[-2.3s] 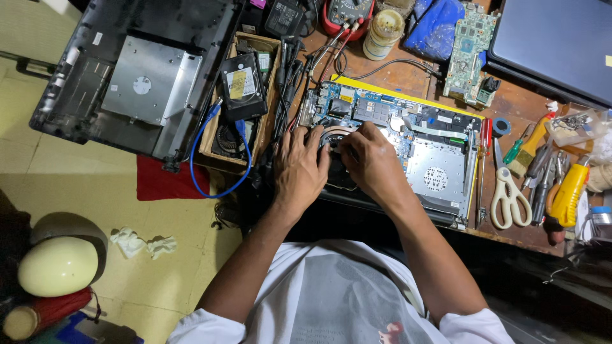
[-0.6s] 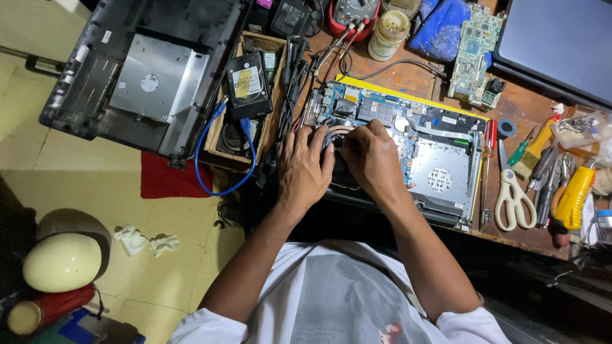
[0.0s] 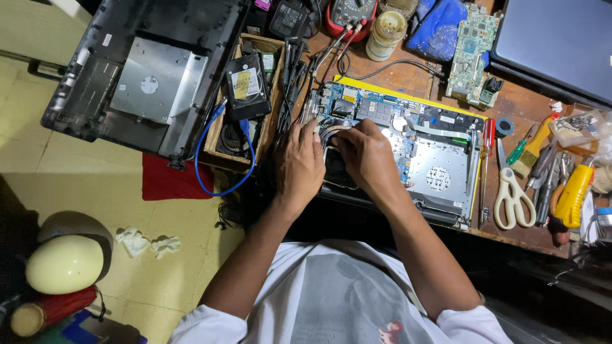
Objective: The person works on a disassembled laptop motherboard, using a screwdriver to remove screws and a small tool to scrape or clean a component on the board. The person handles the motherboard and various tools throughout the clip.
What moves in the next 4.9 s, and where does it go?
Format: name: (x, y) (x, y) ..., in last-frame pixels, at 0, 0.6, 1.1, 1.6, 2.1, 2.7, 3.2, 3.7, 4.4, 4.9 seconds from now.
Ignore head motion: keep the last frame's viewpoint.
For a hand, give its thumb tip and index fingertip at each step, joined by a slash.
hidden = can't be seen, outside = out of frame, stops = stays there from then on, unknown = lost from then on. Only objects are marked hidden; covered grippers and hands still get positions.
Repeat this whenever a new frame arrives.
thin black and white antenna wire: (328, 145) (332, 136) (334, 132) (333, 131) (334, 130) (341, 129) (342, 130) (337, 130) stops
left hand: (316, 138)/(318, 120) (318, 129)/(324, 122) (324, 123)/(324, 122) (319, 128)/(324, 114) (323, 124)/(326, 124) (333, 118)/(328, 122) (333, 112)/(326, 114) (321, 115)/(322, 112) (334, 113)/(329, 113) (324, 107)/(321, 112)
right hand: (339, 142)/(339, 138) (348, 142)/(344, 141) (349, 135)/(346, 141) (350, 135)/(345, 140) (348, 135)/(343, 137) (349, 136)/(339, 135) (350, 139)/(340, 132) (352, 139)/(344, 134) (352, 142)/(340, 135) (361, 156)/(346, 126)

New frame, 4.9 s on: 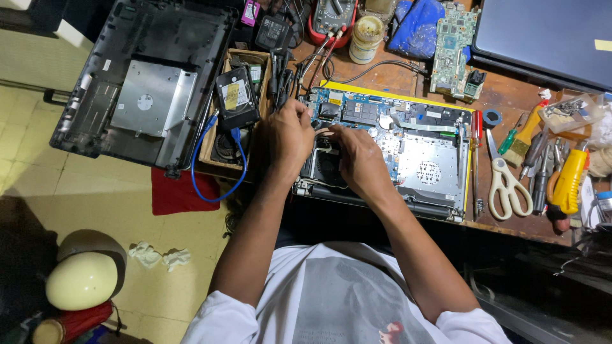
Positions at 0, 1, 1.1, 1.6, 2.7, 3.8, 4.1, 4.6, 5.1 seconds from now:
left hand: (310, 112)/(308, 117) (311, 125)/(314, 121) (310, 125)/(312, 120) (308, 127)/(310, 122) (314, 118)/(315, 117) (313, 118)/(315, 111) (312, 122)/(319, 116) (318, 129)/(326, 124) (317, 122)/(320, 117)
right hand: (349, 156)/(331, 128) (340, 148)/(339, 141) (341, 146)/(339, 142) (340, 148)/(336, 145) (337, 159)/(329, 149) (330, 154)/(332, 148) (330, 154)/(332, 148) stops

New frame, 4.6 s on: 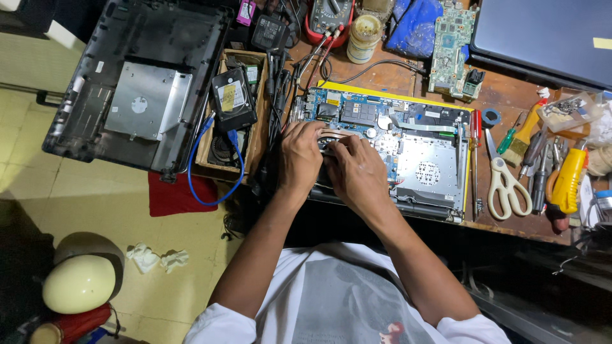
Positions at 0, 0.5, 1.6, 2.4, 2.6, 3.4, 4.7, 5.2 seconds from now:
thin black and white antenna wire: (323, 140) (322, 137) (323, 121) stops
right hand: (328, 162)/(330, 147) (331, 161)/(331, 146) (330, 115)/(332, 110) (331, 114)/(334, 110) (332, 114)/(335, 110) (332, 115)/(334, 111) (330, 123)/(337, 117) (332, 124)/(335, 117)

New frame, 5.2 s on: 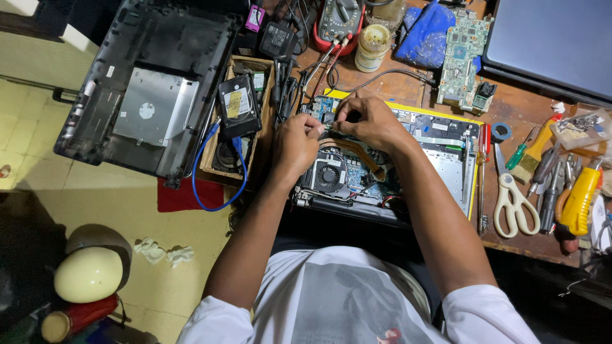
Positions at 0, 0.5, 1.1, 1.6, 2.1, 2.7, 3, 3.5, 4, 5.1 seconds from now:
left hand: (319, 131)/(322, 131) (321, 132)/(321, 133) (321, 132)/(322, 133) (320, 132)/(322, 134) (320, 132)/(322, 133) (320, 132)/(322, 133) (320, 131)/(322, 132) (318, 131)/(322, 132) (319, 130)/(321, 131) (320, 146)/(320, 135)

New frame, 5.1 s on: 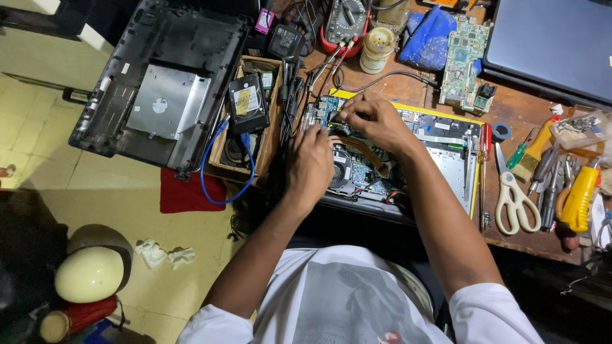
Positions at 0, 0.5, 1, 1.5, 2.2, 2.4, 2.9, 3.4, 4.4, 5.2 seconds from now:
left hand: (326, 143)/(326, 132) (319, 155)/(315, 126) (315, 157)/(317, 134) (315, 160)/(321, 138) (329, 153)/(327, 128) (343, 152)/(342, 130) (373, 175)/(380, 170) (362, 177)/(361, 174) (360, 177)/(357, 177) (359, 179)/(356, 180)
right hand: (342, 119)/(342, 121) (367, 105)/(359, 106) (419, 133)/(407, 132) (411, 156)/(404, 159) (421, 164)/(412, 163) (422, 165)/(413, 163) (422, 163)/(415, 162) (380, 181)/(384, 174) (368, 183)/(375, 189) (365, 186)/(375, 187)

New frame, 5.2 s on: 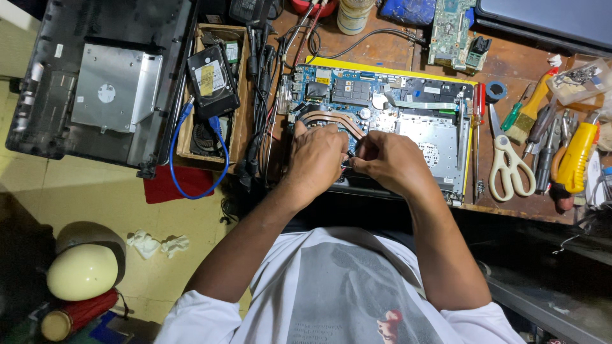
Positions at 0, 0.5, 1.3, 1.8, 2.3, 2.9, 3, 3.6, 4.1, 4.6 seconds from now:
left hand: (344, 157)/(341, 159) (346, 173)/(344, 166) (331, 179)/(339, 171) (330, 177)/(337, 171) (331, 177)/(338, 171) (341, 183)/(343, 166) (341, 183)/(343, 167) (344, 187)/(344, 166) (341, 181)/(345, 163) (339, 184)/(346, 165)
right hand: (350, 165)/(361, 164) (351, 164)/(362, 167) (355, 160)/(354, 154) (345, 156)/(345, 151) (346, 164)/(349, 156) (348, 159)/(350, 152) (350, 161)/(350, 153) (353, 159)/(355, 155) stops

